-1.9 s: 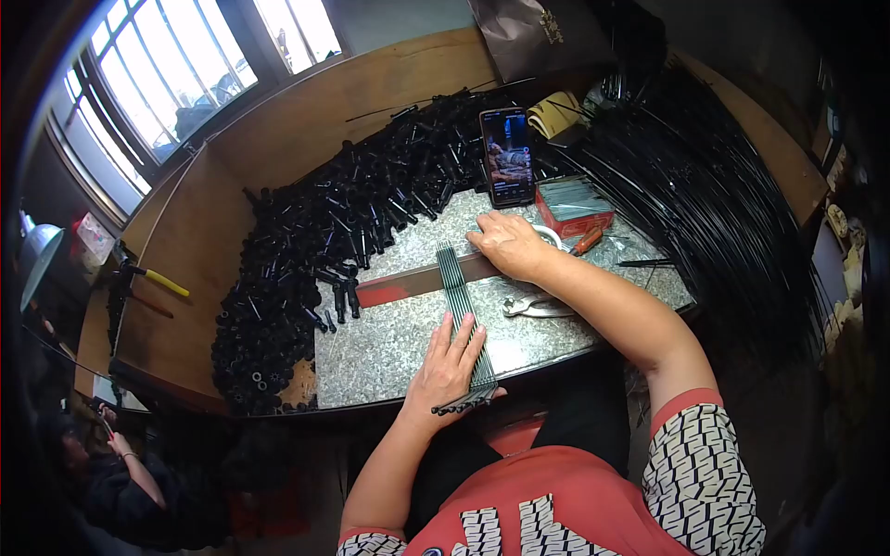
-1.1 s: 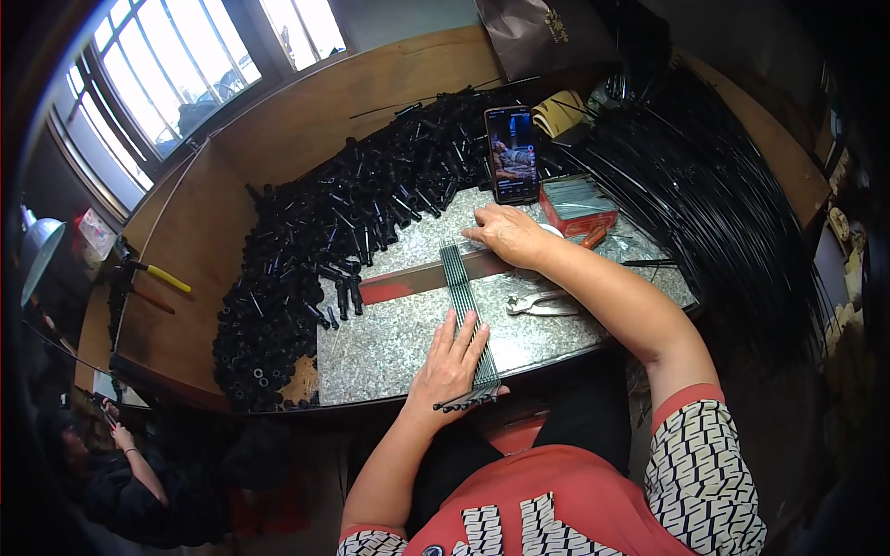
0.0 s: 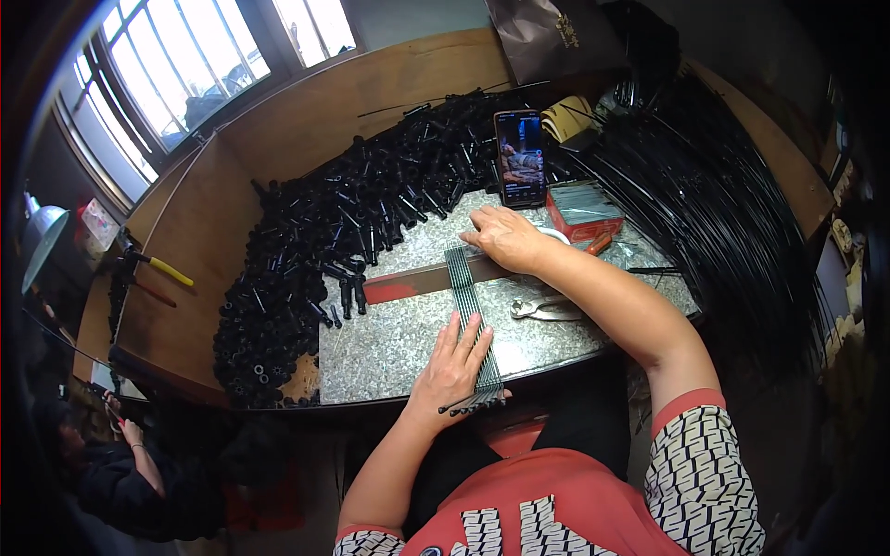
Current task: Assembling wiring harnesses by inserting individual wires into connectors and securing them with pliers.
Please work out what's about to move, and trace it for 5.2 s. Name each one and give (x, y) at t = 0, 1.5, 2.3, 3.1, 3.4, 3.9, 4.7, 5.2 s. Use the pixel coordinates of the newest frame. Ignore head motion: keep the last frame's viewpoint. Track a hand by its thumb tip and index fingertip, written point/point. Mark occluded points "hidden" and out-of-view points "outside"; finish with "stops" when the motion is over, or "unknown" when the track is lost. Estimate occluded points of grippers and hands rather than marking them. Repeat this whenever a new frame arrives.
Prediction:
bundle of black umbrella ribs: hidden (474, 330) (495, 340) (487, 366) (483, 360) (504, 364) (484, 382) (484, 393)
thin metal tie wire: hidden hidden hidden hidden hidden hidden (527, 375) (443, 402)
right hand: (480, 243)/(464, 236) (590, 205)/(586, 204) (545, 361)/(519, 344) (577, 336)/(534, 328) (567, 323)/(530, 323) (588, 319)/(567, 320) (551, 378)/(554, 361) (493, 407)/(476, 383)

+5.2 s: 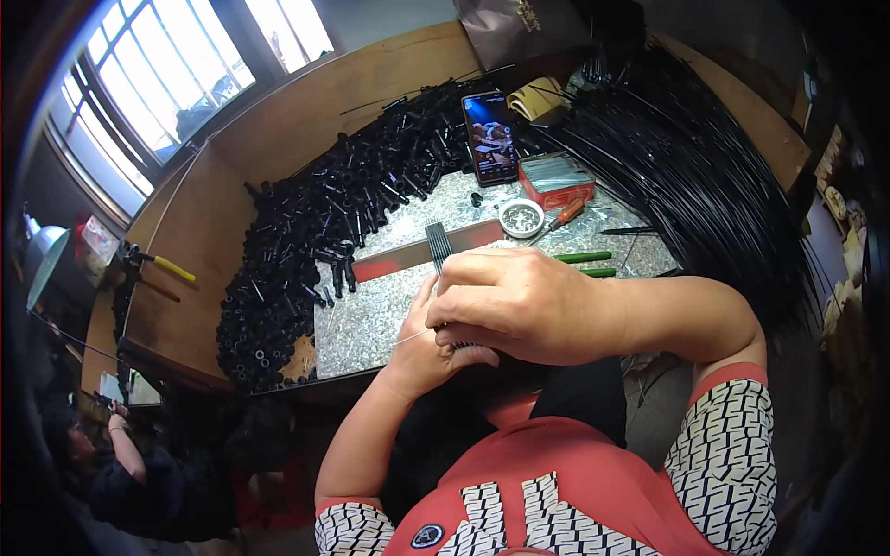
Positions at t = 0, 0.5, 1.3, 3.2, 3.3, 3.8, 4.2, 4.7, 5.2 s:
bundle of black umbrella ribs: (459, 341) (467, 271) (446, 322) (515, 301) (523, 329) (488, 366) stops
thin metal tie wire: (413, 336) (484, 332) (544, 327) hidden hidden hidden hidden hidden hidden
left hand: (491, 367)/(487, 316) (484, 330)/(476, 281) (372, 313)/(388, 307) (498, 313)/(470, 232) (526, 350)/(474, 244) (348, 245)/(346, 243) (341, 238)/(344, 231) (349, 244)/(347, 232) (343, 217)/(339, 205)
right hand: (460, 342)/(440, 316) (370, 98)/(392, 86) (461, 378)/(450, 374) (493, 351)/(468, 346) (483, 345)/(469, 341) (472, 326)/(475, 336) (471, 327)/(475, 337) (466, 331)/(469, 339) (465, 333)/(466, 338)

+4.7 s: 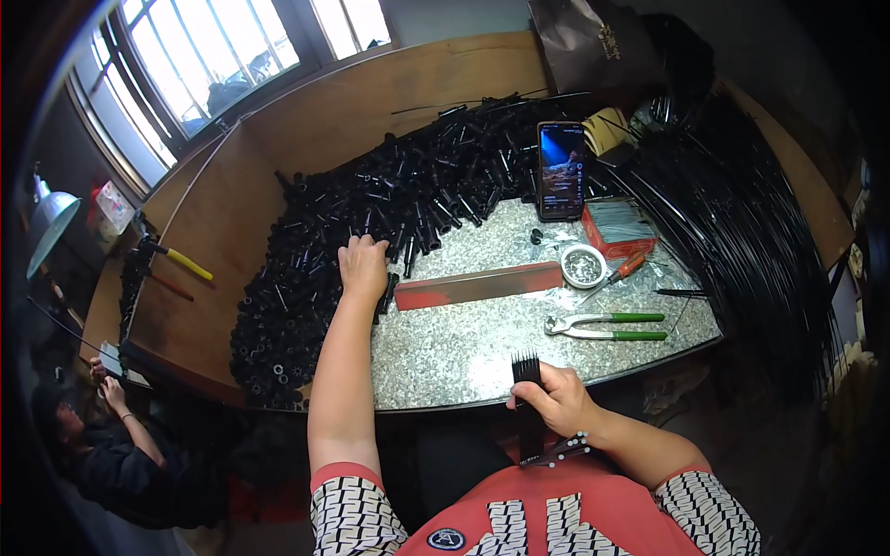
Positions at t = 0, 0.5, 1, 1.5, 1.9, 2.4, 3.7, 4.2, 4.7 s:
small black plastic stem hub: hidden hidden (455, 302) (481, 313) (480, 337) (485, 336) (487, 348) stops
left hand: (387, 259)/(386, 245) (389, 234)/(385, 220) (446, 304)/(446, 297) (480, 312)/(477, 288) (471, 335)/(472, 311) (475, 338)/(477, 311) (494, 368)/(488, 343) (483, 372)/(487, 346) (478, 366)/(489, 352)
right hand: (517, 387)/(517, 393) (516, 389)/(515, 392) (512, 376)/(511, 384) (513, 378)/(514, 388) (511, 374)/(510, 387) (507, 377)/(506, 387) (500, 390)/(503, 389) (497, 394)/(498, 393) (495, 393)/(509, 397)

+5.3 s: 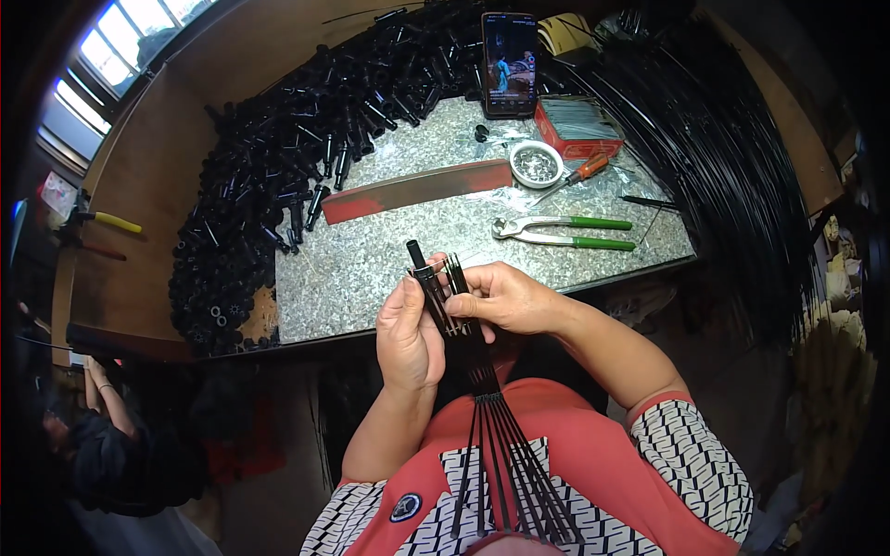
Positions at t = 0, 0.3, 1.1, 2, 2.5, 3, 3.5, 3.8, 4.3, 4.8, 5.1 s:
thin metal tie wire: (462, 260) (462, 256) (463, 245) hidden hidden hidden (445, 261) (438, 263) (438, 263) hidden hidden
small black plastic stem hub: (419, 261) (423, 260) (437, 255) (440, 255) (441, 256) (457, 251) (459, 258) (454, 263) (453, 260) hidden hidden
black plastic runner sleeve: hidden hidden hidden hidden (405, 183) (445, 198) (441, 216) (443, 221) (426, 222) (436, 223) (433, 228)
right hand: (445, 303)/(467, 317) (444, 300)/(461, 315) (462, 307)/(480, 310) (415, 135)/(410, 131) (402, 153)/(399, 150) (441, 165)/(429, 166) (436, 186)/(422, 171) (441, 223)/(430, 181) (428, 204)/(417, 176) (429, 225)/(420, 181) (432, 239)/(412, 200)

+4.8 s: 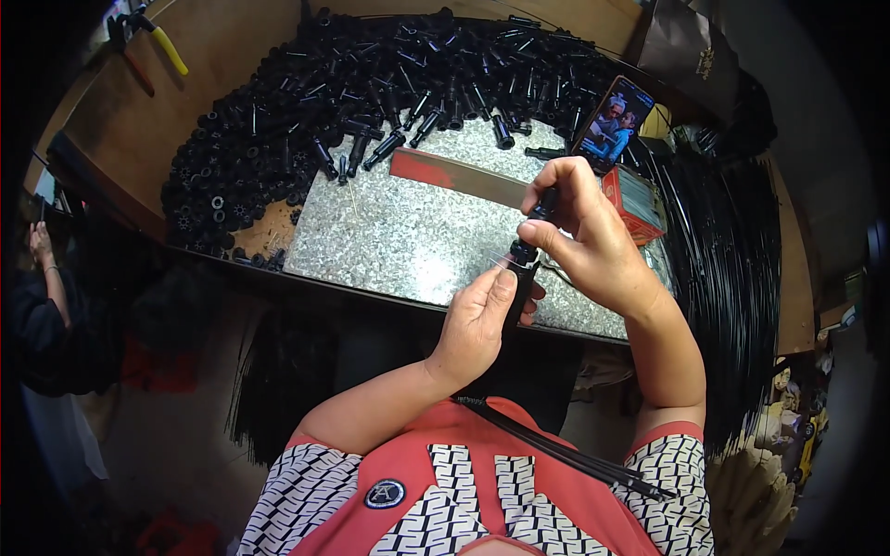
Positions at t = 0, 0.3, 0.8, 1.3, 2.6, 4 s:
bundle of black umbrella ribs: (491, 361) (491, 363) (490, 358) (491, 360) (486, 356) (453, 306)
thin metal tie wire: hidden hidden hidden hidden (519, 260) (484, 250)
black plastic runner sleeve: (533, 229) (527, 232) (525, 231) (519, 231) (496, 229) (443, 217)
left hand: (508, 271)/(535, 274) (507, 268)/(536, 280) (505, 266)/(529, 273) (498, 265)/(525, 273) (474, 267)/(503, 253) (450, 263)/(482, 238)
right hand: (525, 228)/(538, 186) (519, 241)/(524, 198) (517, 229)/(527, 192) (510, 287)/(512, 259) (489, 287)/(491, 313) (473, 280)/(477, 307)

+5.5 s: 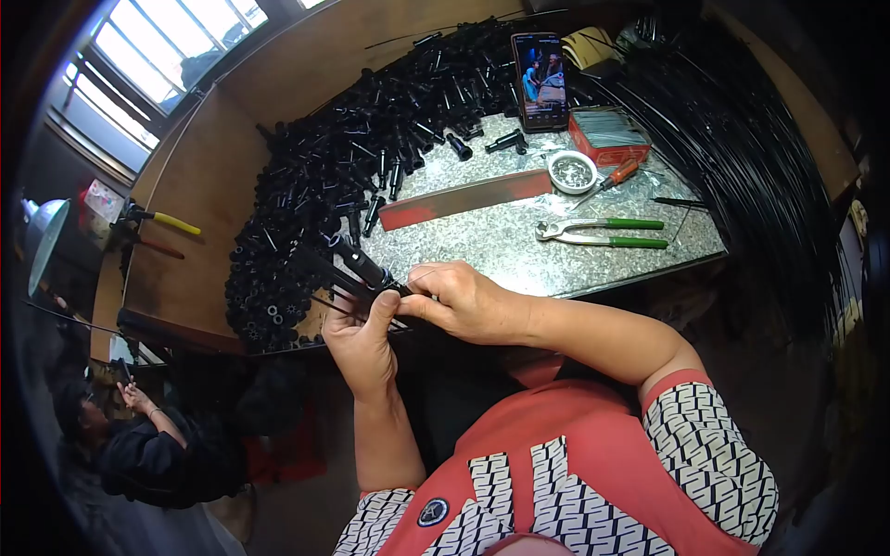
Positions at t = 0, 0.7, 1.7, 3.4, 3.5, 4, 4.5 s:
bundle of black umbrella ribs: (369, 299) (364, 300) (363, 294) (333, 321) (336, 324) (353, 307) (379, 312)
black plastic runner sleeve: (360, 264) (354, 266) (354, 265) (348, 317) (343, 317) (366, 309) (386, 314)
green-handled pincer pliers: (597, 232) (597, 232) (597, 232) (597, 232) (597, 232) (593, 233) (540, 269)
left hand: (390, 290)/(373, 273) (383, 291)/(371, 273) (391, 291)/(349, 265) (394, 309)/(373, 294) (393, 307)/(374, 294) (423, 303)/(410, 298) (464, 345)/(415, 292)
right hand: (404, 308)/(430, 301) (405, 308)/(425, 299) (395, 304)/(424, 299) (505, 281)/(507, 252) (525, 270)/(529, 244) (607, 249)/(622, 236) (577, 276)/(596, 251)

